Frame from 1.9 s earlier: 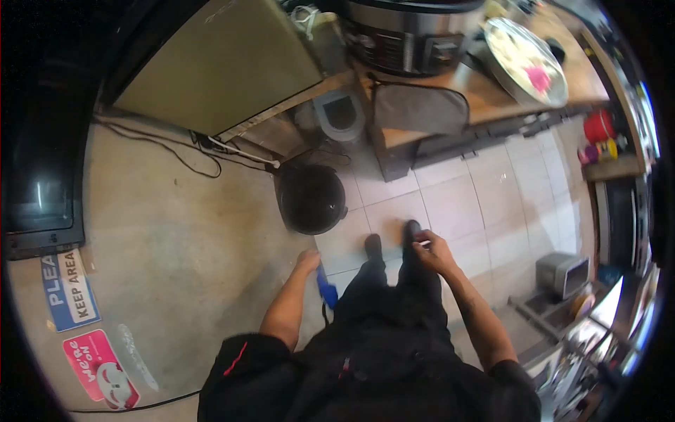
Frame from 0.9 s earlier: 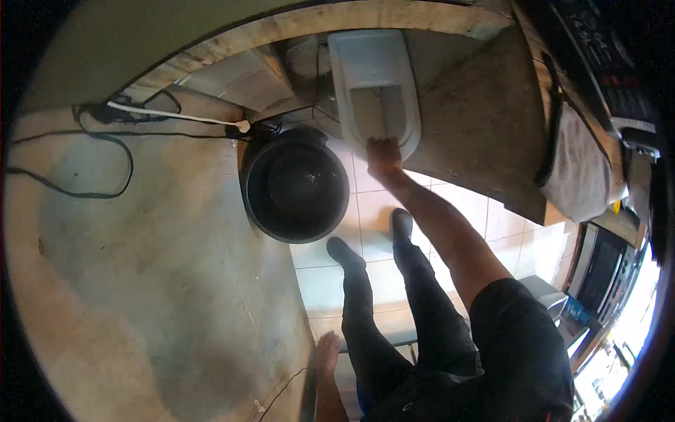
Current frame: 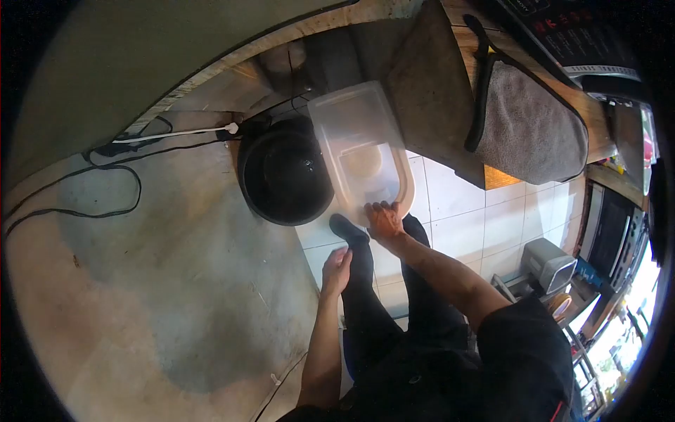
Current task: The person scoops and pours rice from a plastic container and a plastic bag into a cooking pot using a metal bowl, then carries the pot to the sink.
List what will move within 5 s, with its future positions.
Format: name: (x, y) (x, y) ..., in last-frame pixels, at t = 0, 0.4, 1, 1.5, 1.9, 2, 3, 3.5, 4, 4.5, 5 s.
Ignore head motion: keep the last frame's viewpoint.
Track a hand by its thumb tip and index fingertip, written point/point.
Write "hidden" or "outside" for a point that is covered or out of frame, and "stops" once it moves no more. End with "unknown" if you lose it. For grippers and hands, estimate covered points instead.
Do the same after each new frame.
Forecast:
translucent plastic rice container: (364, 158) (363, 175) stops
white plastic container lid: (359, 146) (351, 113) (337, 105) (296, 86) (318, 114) (334, 123) (247, 105) (259, 106) (259, 106) hidden hidden
left hand: (350, 253)/(345, 249) (313, 205)/(334, 193) (325, 252)/(330, 251) (324, 263)/(323, 261) (243, 137)/(239, 132) (251, 96)/(245, 89) (233, 125)/(224, 130) (270, 191)/(266, 188) (344, 232)/(339, 225) (374, 276)/(368, 268) (391, 322)/(376, 316)
right hand: (371, 220)/(368, 208) (348, 206)/(341, 169) (323, 153)/(324, 127) (289, 119)/(281, 101) (312, 183)/(321, 167) (338, 202)/(347, 161) (247, 144)/(247, 119) (291, 181)/(297, 157) (397, 254)/(401, 248) (417, 382)/(422, 373) (460, 390)/(459, 384)

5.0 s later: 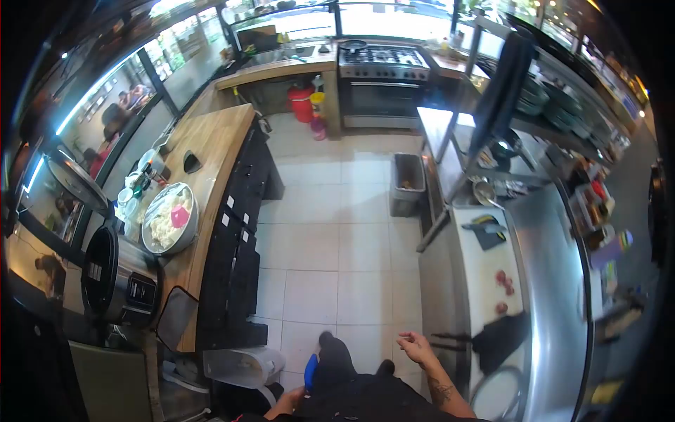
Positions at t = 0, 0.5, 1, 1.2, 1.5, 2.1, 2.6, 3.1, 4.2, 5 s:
left hand: (311, 387)/(314, 393) (282, 290)/(279, 298) (284, 155)/(281, 161) (282, 125)/(282, 131) (275, 75)/(274, 78) (262, 17)/(260, 12) (263, 14)/(263, 5) (255, 7)/(255, 1) stops
right hand: (398, 340)/(400, 336) (398, 267)/(400, 270) (374, 187)/(375, 192) (348, 138)/(352, 142) (311, 64)/(312, 65) (299, 25)/(300, 25) (276, 13)/(277, 12) (262, 11)/(261, 7) stops

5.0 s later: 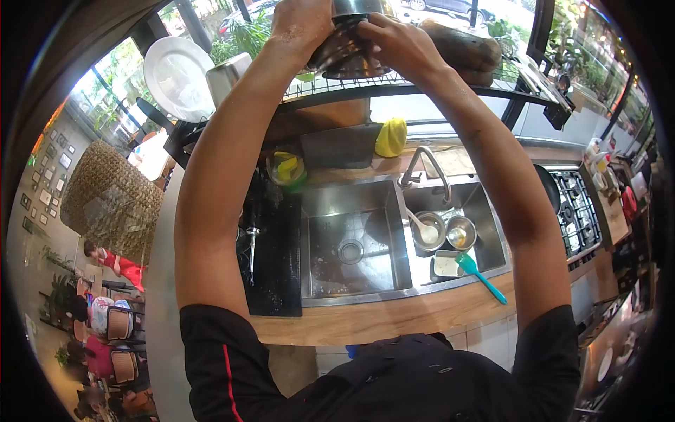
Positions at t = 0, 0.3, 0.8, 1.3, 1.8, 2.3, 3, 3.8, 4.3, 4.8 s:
small metal bowl: (348, 47) (352, 50) (350, 53) (351, 52) (355, 58) (366, 67) (449, 209) (577, 356) outside outside
large steel mixing bowl: (350, 8) (348, 8) (356, 11) (361, 12) (371, 17) (364, 14) (382, 38) (540, 100) hidden hidden
left hand: (318, 9)/(318, 8) (323, 15)/outside (333, 19)/outside (339, 26)/outside (359, 53)/outside (344, 29)/outside (380, 67)/(336, 12) (531, 154)/(502, 112) (612, 331)/(614, 319) outside
right hand: (369, 43)/(364, 31) (368, 36)/(377, 35) (363, 25)/(353, 31) (361, 27)/(358, 33) (365, 37)/(360, 46) (401, 48)/(388, 52) (498, 196)/(478, 186) (587, 367)/(583, 354) outside outside

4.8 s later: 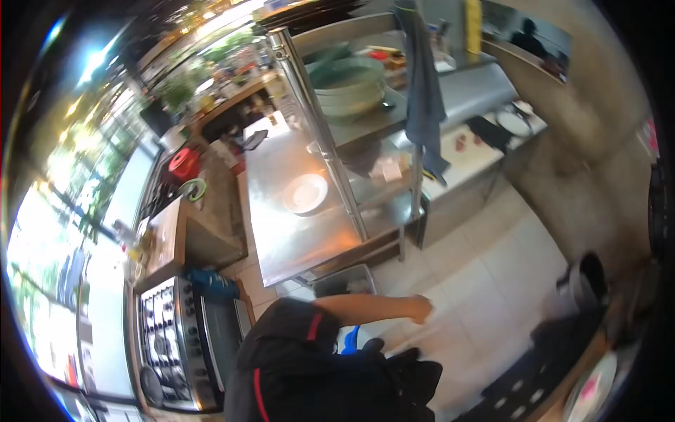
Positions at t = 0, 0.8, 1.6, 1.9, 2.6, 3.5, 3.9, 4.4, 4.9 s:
translucent plastic rice container: (567, 295) (567, 295) (562, 293) (560, 284) (558, 288) (565, 281) (570, 265) (574, 247) (573, 245)
small metal bowl: (454, 396) (543, 341) (556, 249) (538, 248) (556, 254) (571, 255) (566, 266) (568, 268) (563, 274)
left hand: (419, 321)/(416, 316) (581, 256)/(577, 252) (583, 276)/(583, 279) (582, 271)/(581, 274) (575, 258)/(574, 261) (589, 286)/(590, 287) (592, 258)/(593, 258) (593, 240)/(594, 239) (591, 231)/(592, 231)
right hand: (454, 373)/(457, 374) (540, 340)/(536, 346) (558, 248)/(554, 258) (537, 243)/(535, 249) (558, 249)/(554, 252) (567, 247)/(568, 250) (561, 264)/(564, 270) (569, 275)/(575, 277) (555, 271)/(554, 277)

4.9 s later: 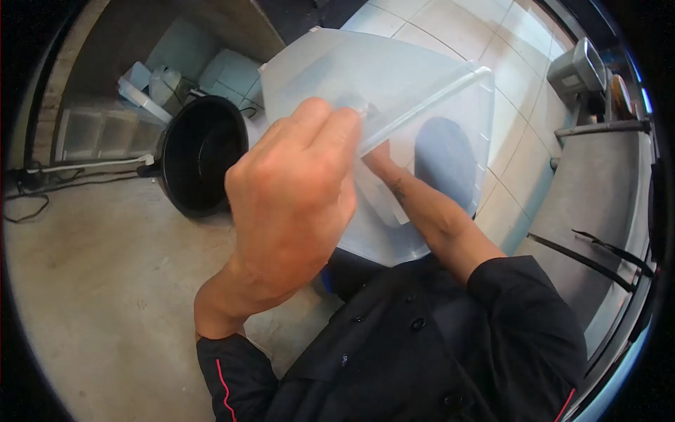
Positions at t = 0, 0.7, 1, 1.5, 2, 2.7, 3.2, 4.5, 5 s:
translucent plastic rice container: (380, 142) (392, 142) (369, 136) (355, 112) (321, 111) (321, 111) (321, 111) (321, 111) (348, 117)
black cooking pot: (204, 155) (204, 155) (204, 155) (204, 155) (204, 155) (209, 157) (209, 169) (213, 175) (209, 159)
small metal bowl: (333, 125) (331, 127) (343, 125) (342, 104) (324, 103) (305, 102) (210, 145) (194, 135) (362, 121)
left hand: (333, 153)/(350, 127) (332, 117)/(332, 107) (302, 76)/(290, 71) (278, 60)/(266, 56) (231, 86)/(221, 85) (227, 192)/(229, 195) (224, 205)/(231, 210) (237, 193)/(247, 196) (276, 71)/(266, 70)
right hand: (359, 132)/(364, 111) (347, 143)/(345, 134) (353, 144)/(350, 130) (355, 128)/(352, 119) (342, 114)/(338, 115) (330, 113)/(325, 115) (223, 143)/(224, 118) (215, 149)/(214, 149) (397, 131)/(389, 91)

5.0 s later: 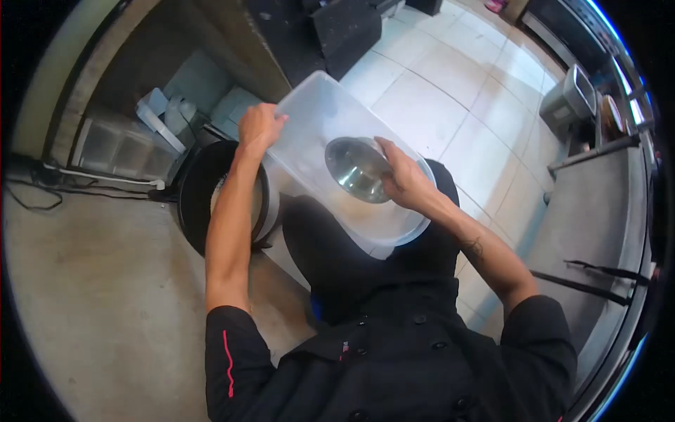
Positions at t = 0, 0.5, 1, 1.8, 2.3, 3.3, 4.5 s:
translucent plastic rice container: (348, 164) (381, 130) (482, 123) (537, 104) (536, 76) (549, 100) (545, 102)
small metal bowl: (360, 169) (433, 199) (557, 246) (500, 184) (480, 162) (462, 153) (462, 156)
left hand: (284, 118)/(276, 115) (316, 75)/(313, 63) (449, 2)/outside (525, 44)/(540, 37) (551, 93)/(572, 94) (549, 145)/(574, 145) (543, 175)/(568, 173)
right hand: (390, 178)/(384, 141) (464, 219)/(454, 202) (564, 268)/(559, 258) (499, 195)/(506, 202) (475, 163)/(486, 179) (454, 157)/(465, 171) (453, 158)/(462, 170)

